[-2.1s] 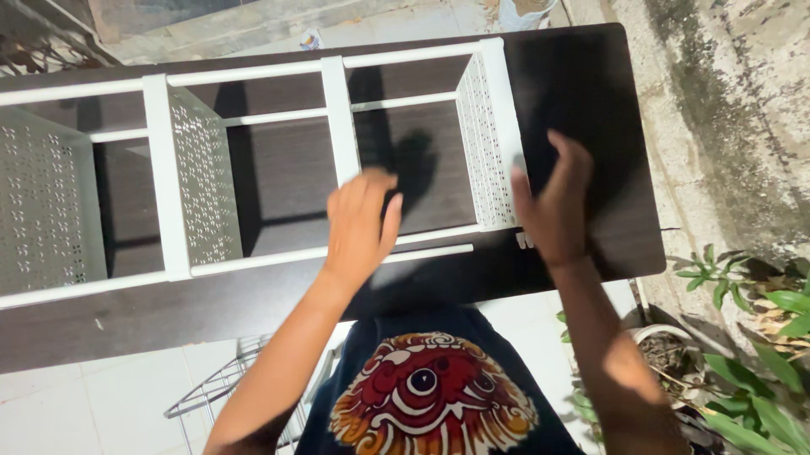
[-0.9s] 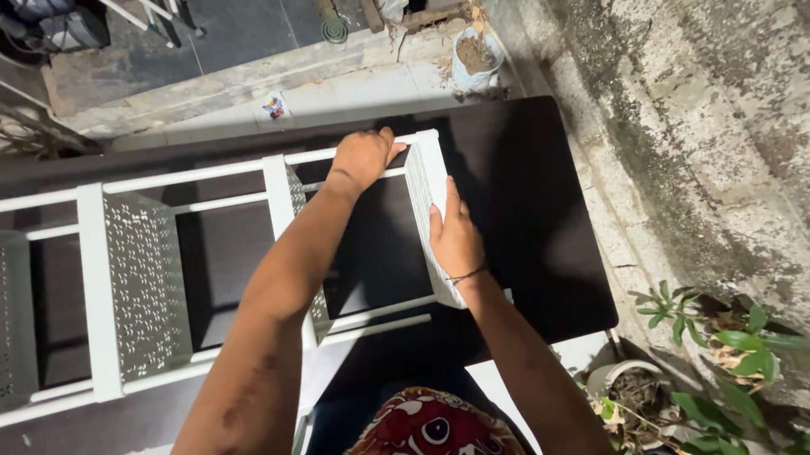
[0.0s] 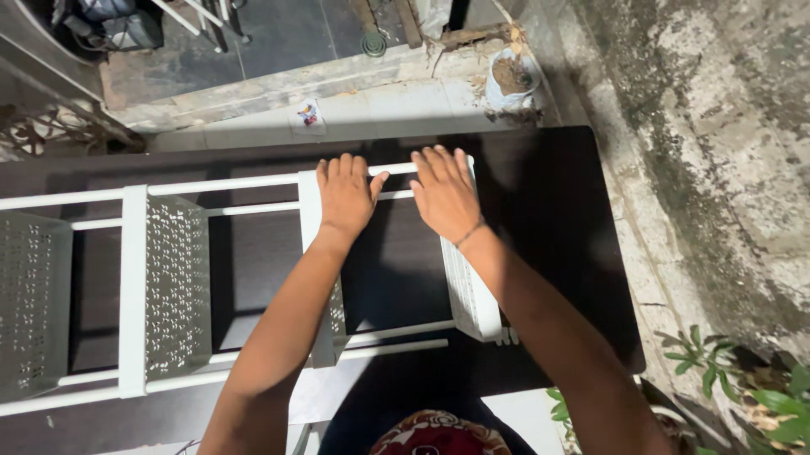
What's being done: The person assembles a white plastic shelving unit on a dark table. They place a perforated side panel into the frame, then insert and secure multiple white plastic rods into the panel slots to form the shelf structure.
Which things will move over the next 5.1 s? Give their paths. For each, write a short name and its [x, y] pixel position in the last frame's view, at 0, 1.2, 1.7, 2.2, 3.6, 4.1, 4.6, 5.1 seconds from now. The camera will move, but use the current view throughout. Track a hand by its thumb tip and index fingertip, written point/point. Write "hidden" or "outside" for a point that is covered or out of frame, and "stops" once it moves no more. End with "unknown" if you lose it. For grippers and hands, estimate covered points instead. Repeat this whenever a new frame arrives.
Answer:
left hand: [384, 175]/[362, 170] [379, 166]/[358, 177] [378, 179]/[362, 176] [377, 161]/[361, 182] [381, 187]/[364, 181] [382, 187]/[362, 189] [386, 187]/[364, 189] [379, 184]/[359, 178]
right hand: [413, 185]/[417, 154] [388, 152]/[403, 169] [385, 179]/[397, 173] [389, 158]/[406, 177] [387, 186]/[403, 182] [386, 179]/[409, 186] [390, 169]/[412, 186] [392, 178]/[407, 178]

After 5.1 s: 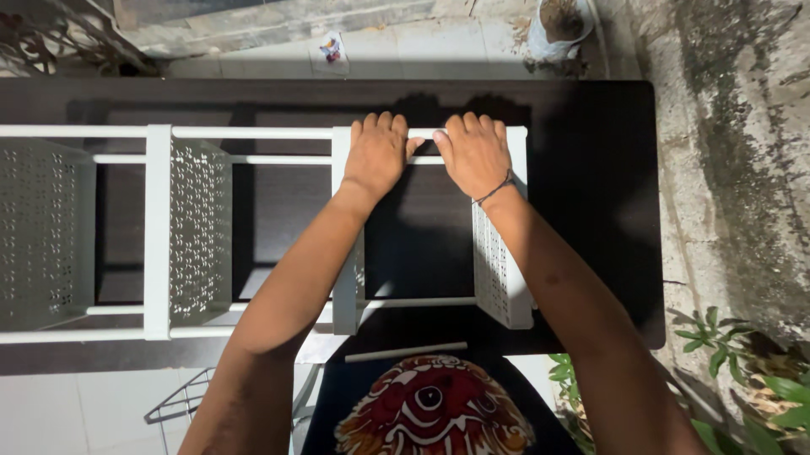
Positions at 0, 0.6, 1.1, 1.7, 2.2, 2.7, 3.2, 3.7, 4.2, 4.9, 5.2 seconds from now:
left hand: [419, 139]/[398, 130] [424, 142]/[393, 147] [381, 109]/[371, 107] [339, 95]/[343, 114] [343, 96]/[341, 110] stops
right hand: [437, 134]/[452, 135] [443, 119]/[459, 139] [439, 119]/[457, 143] [372, 143]/[386, 135] [367, 128]/[396, 146] [371, 148]/[378, 132] [363, 137]/[385, 138] [361, 125]/[393, 146] [381, 151]/[389, 128] [376, 133]/[400, 144] [379, 126]/[408, 149]

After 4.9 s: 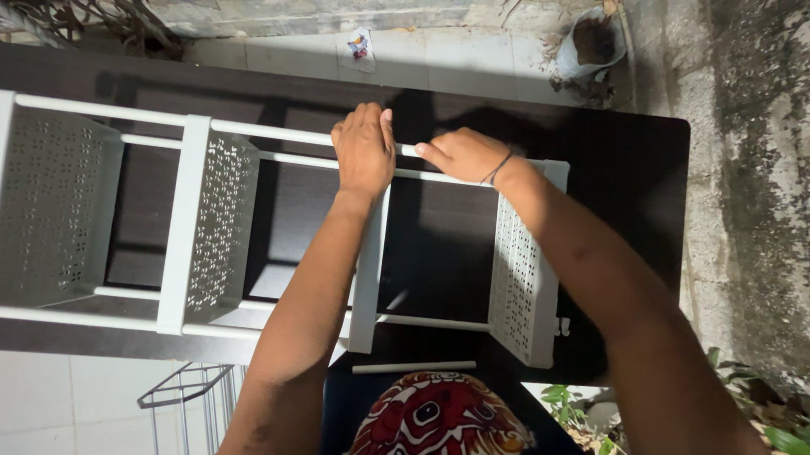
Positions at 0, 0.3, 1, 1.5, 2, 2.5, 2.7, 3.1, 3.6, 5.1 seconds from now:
right hand: [416, 148]/[437, 161] [420, 141]/[444, 167] [454, 170]/[483, 165] [455, 158]/[480, 175] [450, 160]/[467, 162] [409, 160]/[438, 156] [411, 155]/[439, 164] [413, 145]/[444, 169] [407, 162]/[420, 152] [403, 159]/[423, 154]

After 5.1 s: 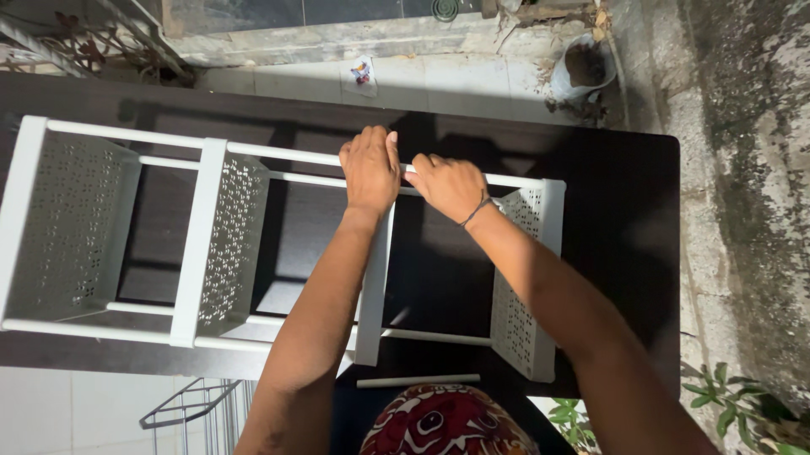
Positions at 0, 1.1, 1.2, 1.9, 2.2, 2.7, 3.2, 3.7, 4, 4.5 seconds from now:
right hand: [405, 177]/[423, 171] [408, 186]/[415, 165] [407, 184]/[416, 168] [407, 165]/[432, 185] [406, 165]/[424, 184] [404, 180]/[423, 173] [409, 160]/[429, 179] [418, 159]/[427, 172] [443, 199]/[440, 174] [459, 209]/[458, 168]

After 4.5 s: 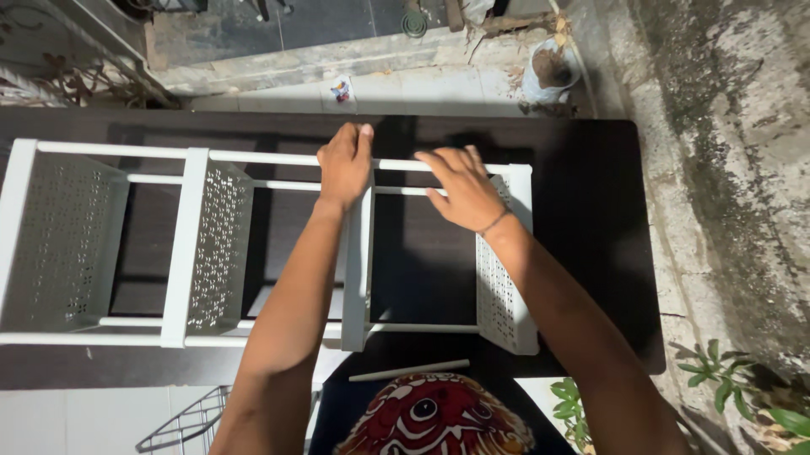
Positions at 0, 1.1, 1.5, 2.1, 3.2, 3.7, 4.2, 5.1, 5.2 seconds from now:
white plastic rod: [439, 167] [453, 173] [451, 171] [433, 169] [430, 363] [426, 399] [419, 372] [427, 381] [427, 381]
white plastic rod: [409, 370] [409, 370] [409, 370] [409, 370] [409, 370] [414, 373] [419, 377] [422, 389] [422, 389]
left hand: [365, 127]/[362, 141] [485, 170]/[459, 183] [482, 172]/[465, 167] [474, 173]/[456, 174] [399, 354]/[407, 334] [382, 390]/[393, 377] [380, 392]/[389, 353] [367, 388]/[369, 367] [360, 398]/[360, 380]
right hand: [429, 193]/[423, 154] [510, 195]/[525, 157] [511, 194]/[526, 157] [512, 195]/[528, 157] [479, 354]/[475, 336] [479, 377]/[475, 360] [469, 361]/[466, 348] [483, 386]/[484, 369] [502, 391]/[502, 382]

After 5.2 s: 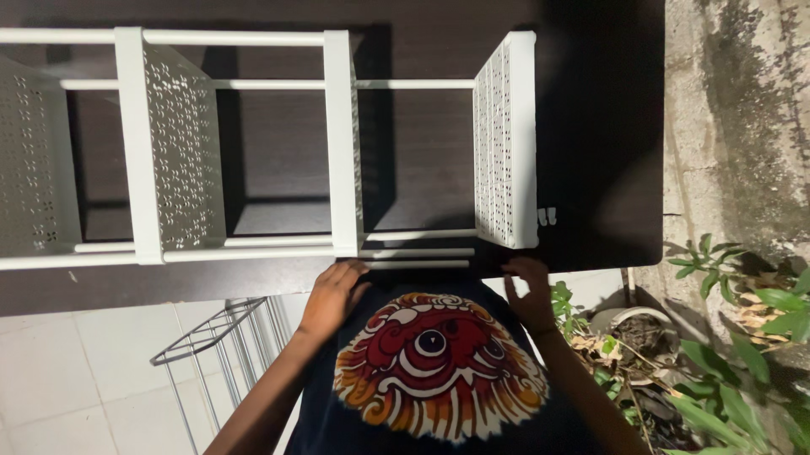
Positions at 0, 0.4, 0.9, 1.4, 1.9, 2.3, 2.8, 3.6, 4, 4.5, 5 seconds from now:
white plastic shelving unit: [248, 154] [248, 154] [263, 135] [262, 138] [246, 106] [240, 102] [239, 111] [233, 126] [250, 90] [247, 78] [252, 75]
left hand: [365, 287]/[364, 270] [384, 254]/[386, 244] [381, 142]/[331, 90] [368, 137]/[332, 93] [356, 100]/[314, 59] [447, 199]/[440, 170] [427, 198]/[427, 189] [478, 236]/[467, 224] [505, 191]/[486, 185] [528, 176]/[492, 158] [526, 164]/[498, 144]
right hand: [507, 276]/[507, 267] [562, 209]/[580, 189] [514, 152]/[546, 109] [516, 134]/[541, 97] [506, 100]/[532, 60] [502, 99]/[530, 59] [492, 185]/[535, 126] [581, 152]/[621, 112] [589, 86]/[629, 35] [578, 65]/outside [590, 45]/outside

